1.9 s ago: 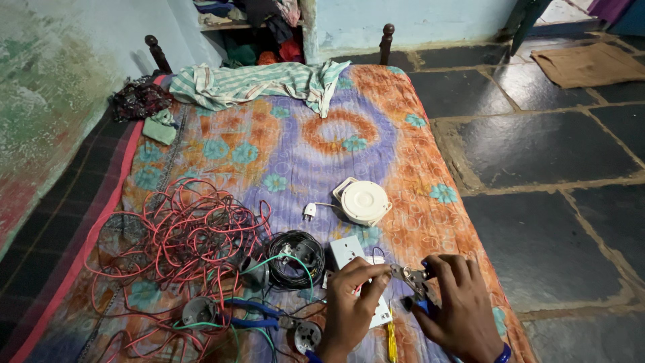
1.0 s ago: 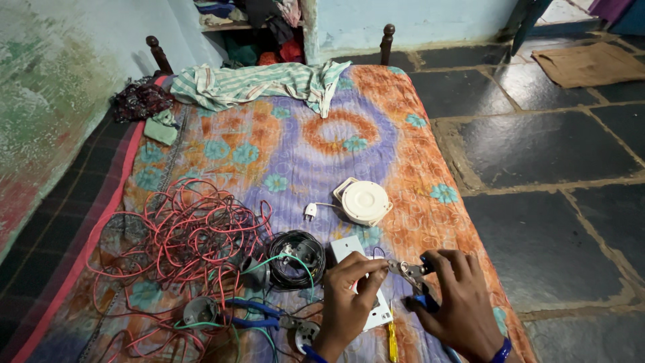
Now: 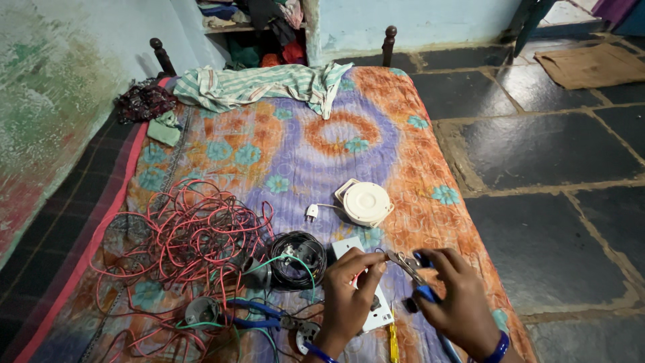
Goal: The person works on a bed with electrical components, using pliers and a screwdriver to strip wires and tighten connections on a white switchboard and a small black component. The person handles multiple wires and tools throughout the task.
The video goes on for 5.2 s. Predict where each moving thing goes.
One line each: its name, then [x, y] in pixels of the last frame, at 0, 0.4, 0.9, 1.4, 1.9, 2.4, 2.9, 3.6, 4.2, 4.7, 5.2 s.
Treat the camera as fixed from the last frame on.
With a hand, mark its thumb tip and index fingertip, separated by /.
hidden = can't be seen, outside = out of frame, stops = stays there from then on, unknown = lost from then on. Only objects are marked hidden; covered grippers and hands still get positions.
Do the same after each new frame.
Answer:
blue-handled wire stripper: [414, 270] [419, 273] [417, 272] [419, 273] [420, 271] [420, 271] [419, 269] [434, 263] [458, 276] [462, 280] [462, 280]
short red wire piece: [383, 259] [382, 257] [387, 260] [386, 260] [385, 259] [384, 260] [383, 260] [386, 255] [379, 261] [389, 275] [399, 281]
left hand: [381, 265]/[386, 258] [380, 259]/[383, 254] [383, 266]/[384, 255] [386, 261]/[386, 256] [384, 262]/[385, 258] [383, 261]/[383, 258] [382, 261]/[382, 256] [382, 256]/[381, 252] [384, 265]/[384, 252] [388, 267]/[383, 268] [388, 274]/[389, 273]
right hand: [413, 290]/[420, 253] [420, 301]/[428, 251] [415, 301]/[430, 250] [420, 299]/[433, 252] [424, 298]/[436, 251] [431, 290]/[439, 249] [433, 285]/[441, 250] [439, 274]/[445, 246] [440, 279]/[460, 265] [397, 284]/[389, 279] [410, 284]/[405, 290]

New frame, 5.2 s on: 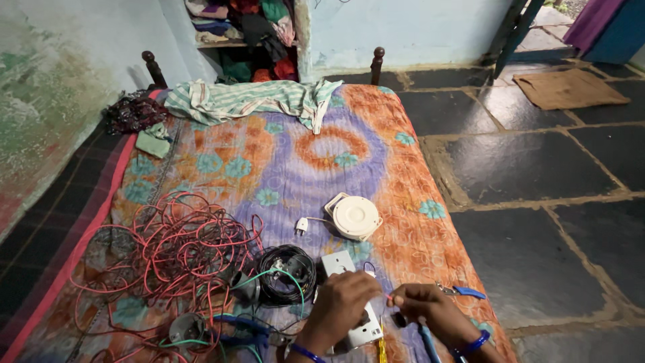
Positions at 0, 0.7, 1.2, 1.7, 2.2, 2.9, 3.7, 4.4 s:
short red wire piece: [387, 297] [391, 281] [385, 296] [381, 286] [384, 286] [377, 293] [372, 330] [374, 329]
left hand: [376, 291]/[377, 289] [383, 282]/[383, 280] [378, 289]/[379, 288] [370, 285]/[372, 284] [349, 276]/[355, 276] [371, 285]/[372, 285] [358, 328]/[356, 309] [364, 326]/[359, 309]
right hand: [398, 300]/[393, 306] [402, 294]/[401, 283] [395, 298]/[389, 305] [391, 294]/[391, 292] [389, 292]/[388, 299] [385, 302]/[384, 299] [377, 335]/[376, 339] [377, 332]/[382, 337]

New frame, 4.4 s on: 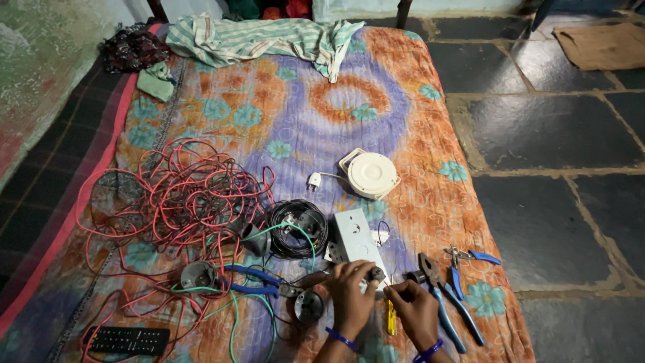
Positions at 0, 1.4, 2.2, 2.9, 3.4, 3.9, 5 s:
short red wire piece: [385, 285] [391, 272] [391, 279] [386, 284] [389, 279] stops
left hand: [375, 282]/[372, 266] [381, 270]/[378, 267] [381, 284]/[384, 278] [379, 272]/[382, 274] [384, 276]/[384, 277] stops
right hand: [388, 289]/[392, 293] [398, 280]/[395, 271] [408, 278]/[407, 278] [390, 291]/[392, 287] [394, 285]/[395, 278] [401, 284]/[401, 278] [402, 284]/[401, 276]

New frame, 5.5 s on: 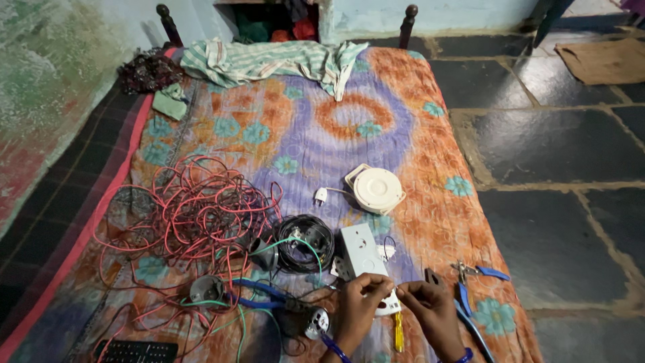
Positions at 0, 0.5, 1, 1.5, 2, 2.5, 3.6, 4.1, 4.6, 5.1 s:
short red wire piece: [395, 288] [389, 301] [387, 295] [386, 294] [388, 292] [390, 290] [392, 299] [390, 299] [392, 304] [390, 305]
left hand: [390, 284]/[391, 284] [376, 300]/[370, 269] [383, 298]/[383, 280] [382, 295]/[383, 280] [382, 297]/[385, 282] [382, 296]/[385, 282] [382, 299]/[386, 280] [383, 303]/[387, 287] [383, 304]/[384, 282] [386, 301]/[384, 308]
right hand: [402, 293]/[399, 294] [394, 305]/[397, 303] [392, 299]/[396, 299] [391, 299]/[395, 298] [390, 297]/[393, 295] [390, 299]/[395, 290] [395, 300]/[406, 307] [393, 301]/[404, 306] [397, 307]/[408, 311] [394, 309]/[401, 313]

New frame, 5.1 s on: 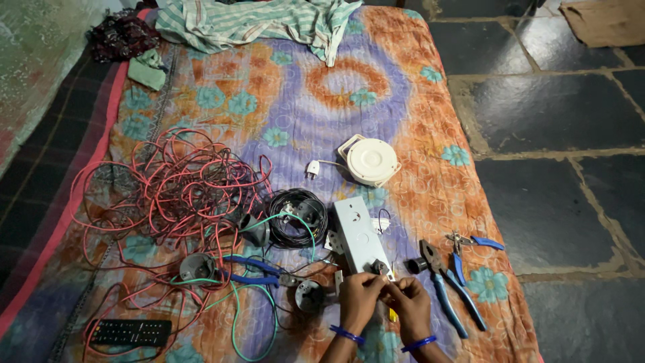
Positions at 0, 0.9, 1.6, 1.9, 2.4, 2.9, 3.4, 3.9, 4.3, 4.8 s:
right hand: [391, 283]/[398, 287] [368, 215]/[361, 211] [391, 264]/[390, 261] [390, 266]/[390, 262] [386, 267]/[383, 265] [387, 268]/[383, 267] [381, 269]/[385, 266] [374, 274]/[378, 271] [394, 265]/[394, 260] [384, 273]/[384, 267]

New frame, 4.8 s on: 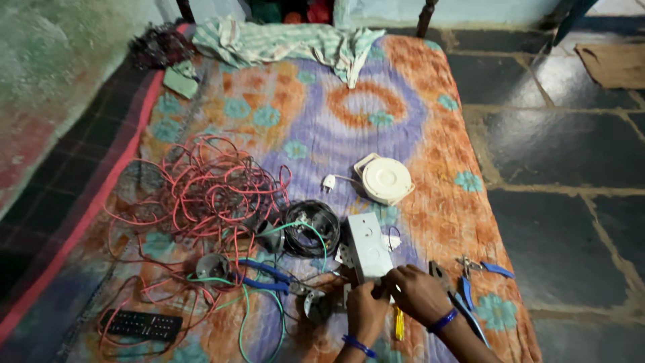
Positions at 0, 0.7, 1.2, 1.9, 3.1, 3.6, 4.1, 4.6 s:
yellow screwdriver: [399, 322] [399, 322] [399, 322] hidden [415, 270] [414, 268] [413, 268] [410, 271]
right hand: [393, 289]/[393, 282] [386, 285]/[393, 282] [408, 313]/[411, 305] [431, 320]/[430, 302] [420, 272]/[426, 257] [415, 271]/[425, 256] [415, 273]/[424, 256] [406, 274]/[410, 267]

